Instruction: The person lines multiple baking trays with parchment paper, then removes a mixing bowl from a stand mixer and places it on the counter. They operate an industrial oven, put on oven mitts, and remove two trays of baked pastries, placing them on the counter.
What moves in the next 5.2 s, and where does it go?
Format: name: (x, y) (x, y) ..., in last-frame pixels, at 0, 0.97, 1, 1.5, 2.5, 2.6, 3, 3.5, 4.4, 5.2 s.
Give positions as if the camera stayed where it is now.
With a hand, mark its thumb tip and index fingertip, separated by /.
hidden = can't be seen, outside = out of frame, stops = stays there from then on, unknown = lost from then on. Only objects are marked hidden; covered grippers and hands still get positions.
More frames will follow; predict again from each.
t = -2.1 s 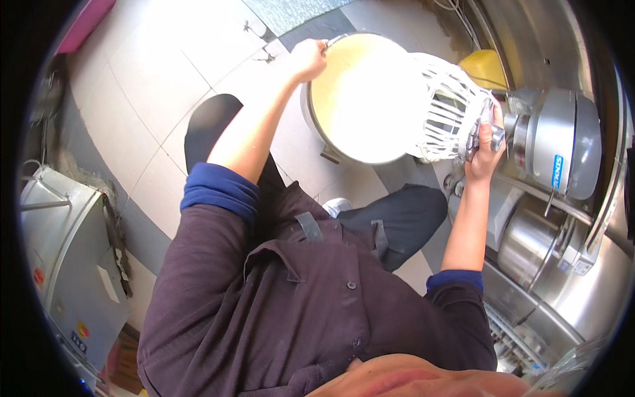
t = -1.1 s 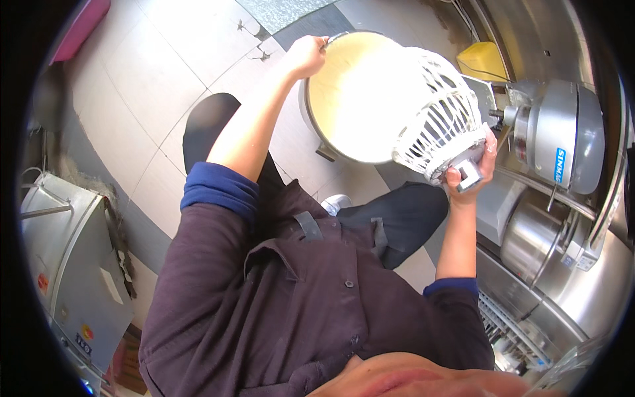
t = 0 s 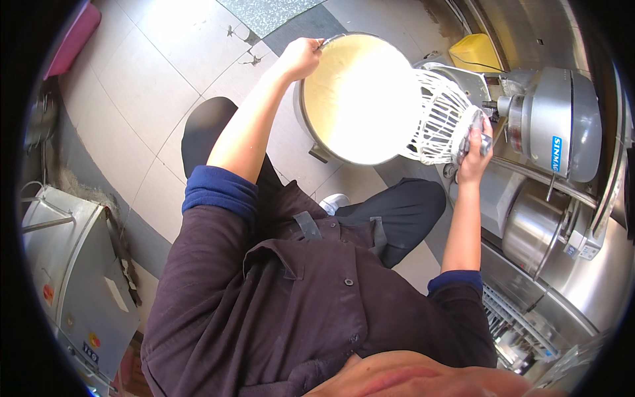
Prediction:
steel mixing bowl of batter: (358, 98) (361, 100) (361, 100) (367, 98) hidden hidden hidden hidden (373, 103) (373, 103)
large wire whisk attachment: (439, 117) (446, 115) (448, 113) (438, 143) hidden hidden hidden hidden hidden hidden
left hand: (314, 51)/(320, 42) (319, 52)/(322, 44) (319, 52)/(322, 44) (304, 72)/(293, 56) (45, 153)/(51, 168) (51, 125)/(56, 141) unknown
right hand: (479, 131)/(484, 114) (502, 134)/(494, 117) (504, 135)/(493, 116) (489, 146)/(489, 143) unknown

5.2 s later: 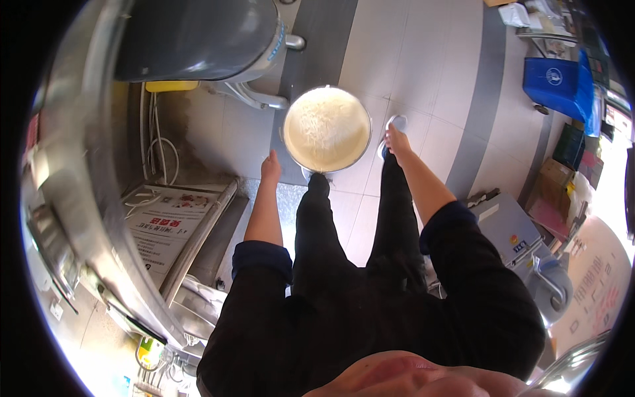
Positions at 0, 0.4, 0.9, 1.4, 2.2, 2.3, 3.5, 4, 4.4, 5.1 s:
steel mixing bowl of batter: (326, 130) (327, 130) (414, 83) outside hidden hidden hidden hidden hidden hidden
left hand: (273, 148)/(278, 158) (279, 139)/(286, 147) (340, 71)/(346, 90) unknown
right hand: (388, 124)/(382, 133) (367, 104)/(366, 114) (454, 73)/(445, 85) unknown

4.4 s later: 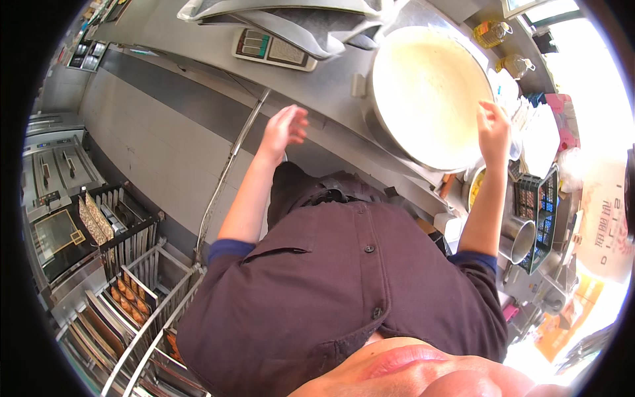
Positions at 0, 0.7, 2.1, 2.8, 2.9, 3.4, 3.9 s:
left hand: (292, 107)/(304, 114) (182, 127)/(187, 124) (119, 209)/(120, 208) (93, 185)/(96, 187) (93, 187)/(96, 189) (63, 179)/(64, 181) (50, 184)/(48, 191)
right hand: (483, 112)/(484, 103) (443, 132)/(437, 129) (174, 67)/(180, 75) (127, 65)/(133, 70) (120, 74)/(125, 79) (118, 85)/(124, 89) (118, 83)/(124, 87)

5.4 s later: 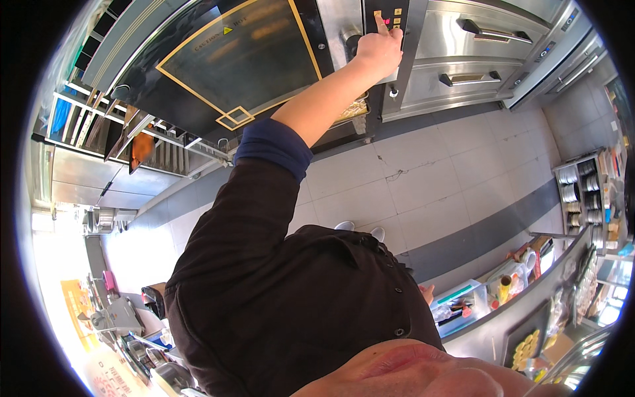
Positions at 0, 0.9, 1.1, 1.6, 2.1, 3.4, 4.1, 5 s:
left hand: (397, 52)/(388, 35) (366, 66)/(360, 60) (364, 63)/(356, 61) (361, 62)/(352, 57) (368, 63)/(362, 59) (377, 68)/(373, 64) (378, 71)/(373, 69) (378, 72)/(370, 71)
right hand: (434, 283)/(420, 285) (415, 305)/(400, 303) (401, 315)/(388, 311) (393, 318)/(378, 314) (401, 312)/(387, 309) (411, 321)/(396, 318) (422, 322)/(407, 319) (433, 320)/(421, 323)

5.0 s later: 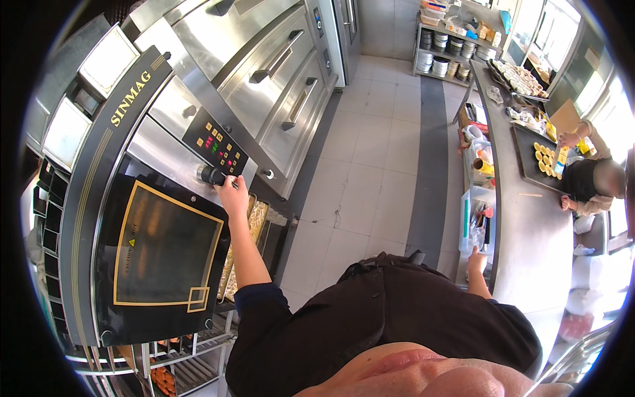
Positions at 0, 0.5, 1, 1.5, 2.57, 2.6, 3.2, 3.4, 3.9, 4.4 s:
empty metal baking tray: hidden hidden hidden hidden hidden hidden outside outside outside (462, 358)
left hand: (240, 176)/(236, 180) (249, 181)/(237, 178) (380, 182)/(377, 164) (316, 199)/(333, 197) (107, 343)/(108, 337) (107, 343)/(106, 337) outside outside outside (415, 388)/(423, 378)
right hand: (473, 247)/(471, 259) (475, 196)/(447, 189) (397, 165)/(356, 175) (346, 194)/(328, 203) (371, 307)/(364, 315) (375, 311)/(368, 319) (426, 347)/(420, 355) (434, 346)/(429, 353) (433, 362)/(426, 369) (467, 393)/(470, 378)

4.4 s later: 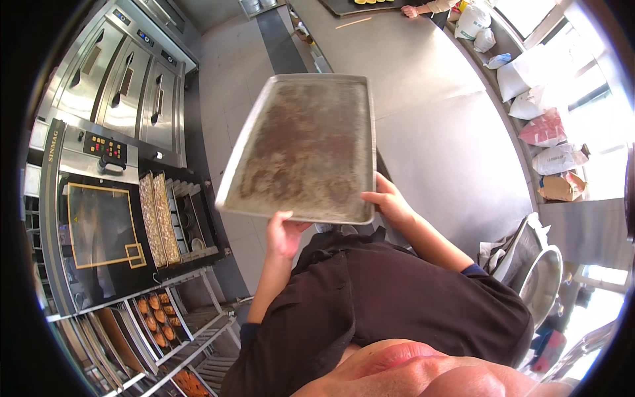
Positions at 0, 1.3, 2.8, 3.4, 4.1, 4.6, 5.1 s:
empty metal baking tray: (306, 151) (419, 94) hidden hidden hidden hidden (410, 88)
black oven door with gold-framed window: (102, 226) (102, 226) (107, 253) (134, 240) (188, 333) (203, 344) (203, 344)
left hand: (286, 212)/(296, 201) (239, 226)/(239, 228) (116, 178)/(111, 182) (129, 161)/(128, 178) (219, 272)/(222, 290) (298, 189)/(298, 195) (266, 159)/(265, 155)
right hand: (364, 192)/(357, 176) (459, 130)/(457, 132) (122, 97)/(121, 98) (130, 141)/(114, 151) unknown

